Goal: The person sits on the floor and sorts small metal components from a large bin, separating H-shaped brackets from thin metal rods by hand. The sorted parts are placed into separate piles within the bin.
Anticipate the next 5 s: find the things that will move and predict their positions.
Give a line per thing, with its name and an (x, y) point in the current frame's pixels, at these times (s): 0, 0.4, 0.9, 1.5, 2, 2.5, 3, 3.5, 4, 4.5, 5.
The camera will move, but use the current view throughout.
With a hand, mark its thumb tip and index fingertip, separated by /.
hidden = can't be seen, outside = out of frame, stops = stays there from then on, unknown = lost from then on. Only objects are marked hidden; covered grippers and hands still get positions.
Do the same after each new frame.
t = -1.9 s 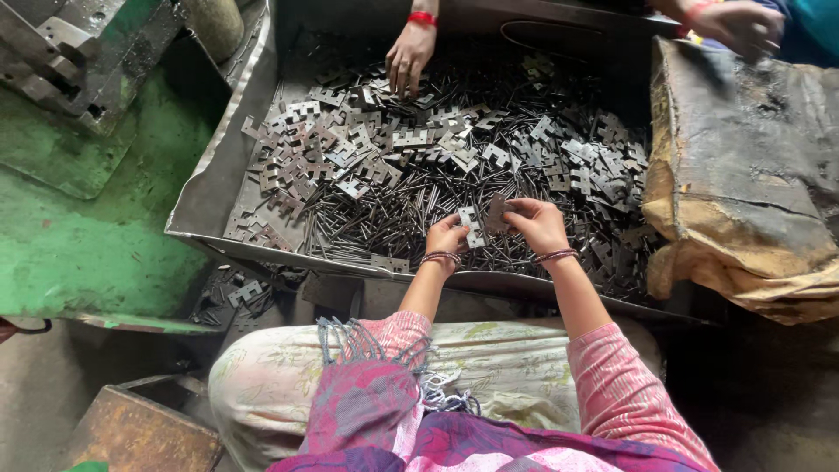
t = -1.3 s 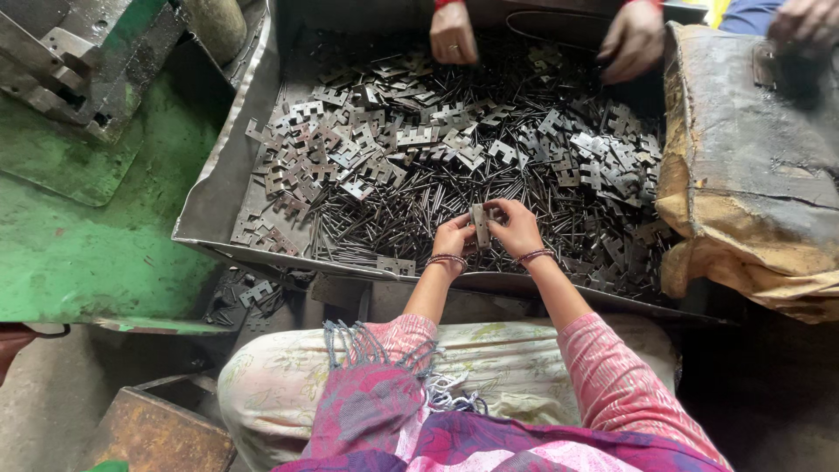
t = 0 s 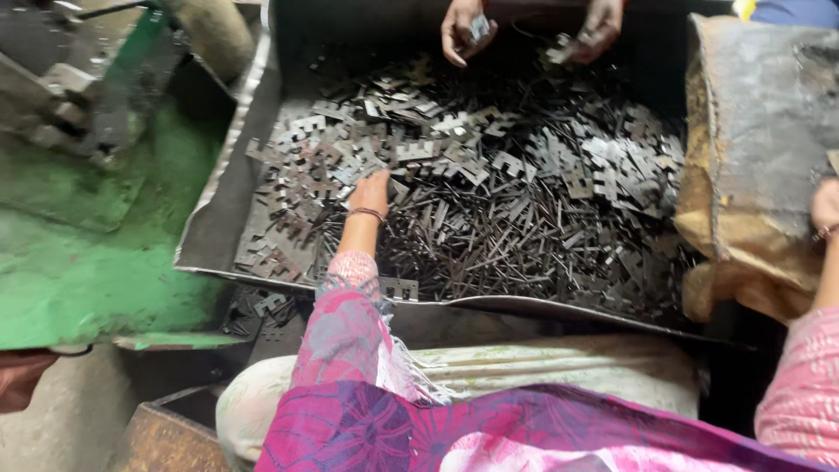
shiny notched hinge plate: (834, 163) outside outside hidden hidden hidden hidden hidden hidden hidden hidden
dull notched hinge plate: (832, 160) outside outside hidden hidden hidden hidden hidden hidden hidden hidden
grey notched hinge plate: hidden hidden (382, 184) (386, 188) (458, 219) (491, 241) (483, 241) (488, 241) (484, 233) stops
silver notched hinge plate: (514, 165) (514, 165) (514, 165) (500, 223) (508, 241) (516, 239) (510, 233) (505, 235) (489, 239) stops
left hand: (377, 190)/(384, 174) (375, 193)/(377, 191) (401, 218)/(402, 213) (371, 207)/(376, 204) (451, 211)/(454, 205) (480, 235)/(487, 229) (474, 237)/(480, 230) (479, 234)/(485, 230) (482, 232)/(488, 225) stops
right hand: (818, 185)/(818, 164) (616, 213)/(603, 201) (516, 177)/(513, 154) (525, 237)/(511, 229) (508, 238)/(505, 222) (520, 232)/(524, 222) (616, 196)/(614, 177) (550, 237)/(565, 229) (479, 211)/(506, 225) (506, 253)/(508, 222) (492, 258)/(504, 228)

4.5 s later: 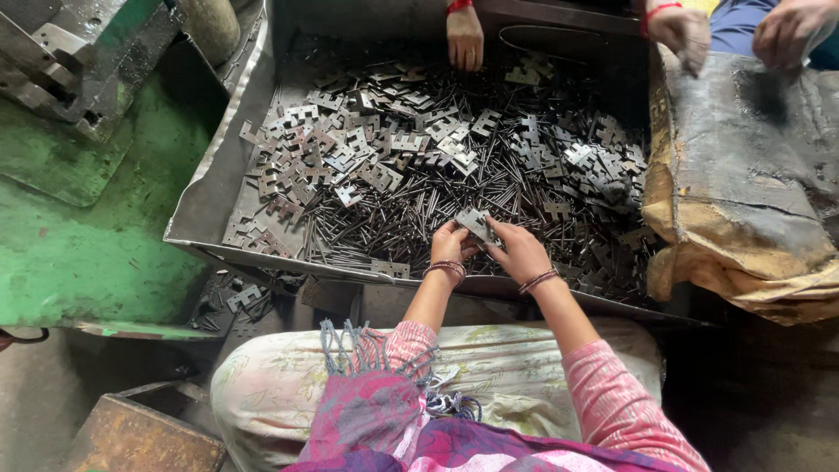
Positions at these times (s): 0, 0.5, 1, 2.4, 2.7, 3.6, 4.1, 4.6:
grey notched hinge plate: (473, 227) (470, 227) (473, 227) (747, 177) hidden hidden hidden hidden
silver notched hinge plate: (481, 224) (480, 226) (481, 226) (752, 176) hidden hidden hidden hidden
bright notched hinge plate: hidden hidden hidden (484, 238) (476, 248) (461, 222) (464, 234) (469, 231)
dark notched hinge plate: (557, 210) (557, 210) (557, 210) (557, 210) (557, 210) (557, 210) (556, 211) (487, 215)
left hand: (466, 228)/(471, 220) (467, 225)/(469, 218) (469, 229)/(472, 218) (483, 218)/(491, 204) (475, 235)/(474, 225) (464, 233)/(460, 220) (463, 238)/(460, 224) (464, 233)/(466, 220)
right hand: (489, 244)/(491, 216) (477, 248)/(488, 219) (485, 230)/(486, 220) (743, 189)/(752, 177) (722, 188)/(726, 167) (475, 228)/(480, 224) (550, 215)/(558, 212) (501, 231)/(498, 215)

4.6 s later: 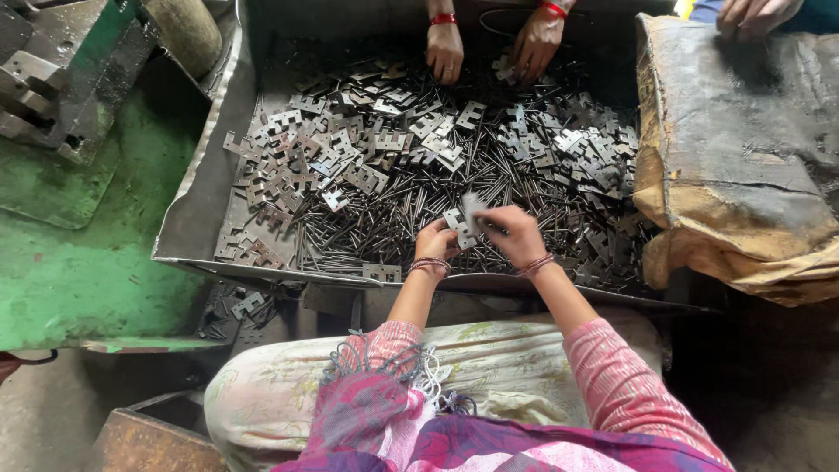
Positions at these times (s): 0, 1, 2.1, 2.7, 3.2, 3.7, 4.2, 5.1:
bright notched hinge plate: (460, 228) (540, 179) (766, 161) (766, 161) (766, 161) hidden hidden hidden
dark notched hinge plate: (473, 212) (543, 178) (750, 159) (750, 159) (750, 159) hidden hidden hidden
tarnished notched hinge plate: hidden hidden (331, 185) (450, 215) (462, 220) (466, 221) (467, 222) (463, 213)
dark notched hinge plate: hidden hidden hidden hidden hidden (565, 249) (499, 226) (471, 217)
thin metal rod: hidden hidden hidden (458, 208) (468, 219) (473, 220) (475, 220) hidden
left hand: (455, 231)/(457, 217) (530, 203)/(523, 176) (348, 191)/(324, 179) (459, 223)/(462, 213) (463, 226)/(463, 214) (465, 227)/(466, 214) (465, 225)/(470, 216) (463, 219)/(467, 210)
right hand: (490, 228)/(485, 211) (537, 205)/(546, 189) (440, 211)/(446, 208) (459, 212)/(471, 212) (552, 225)/(557, 225) (583, 249)/(585, 244) (496, 225)/(504, 222) (470, 235)/(476, 205)

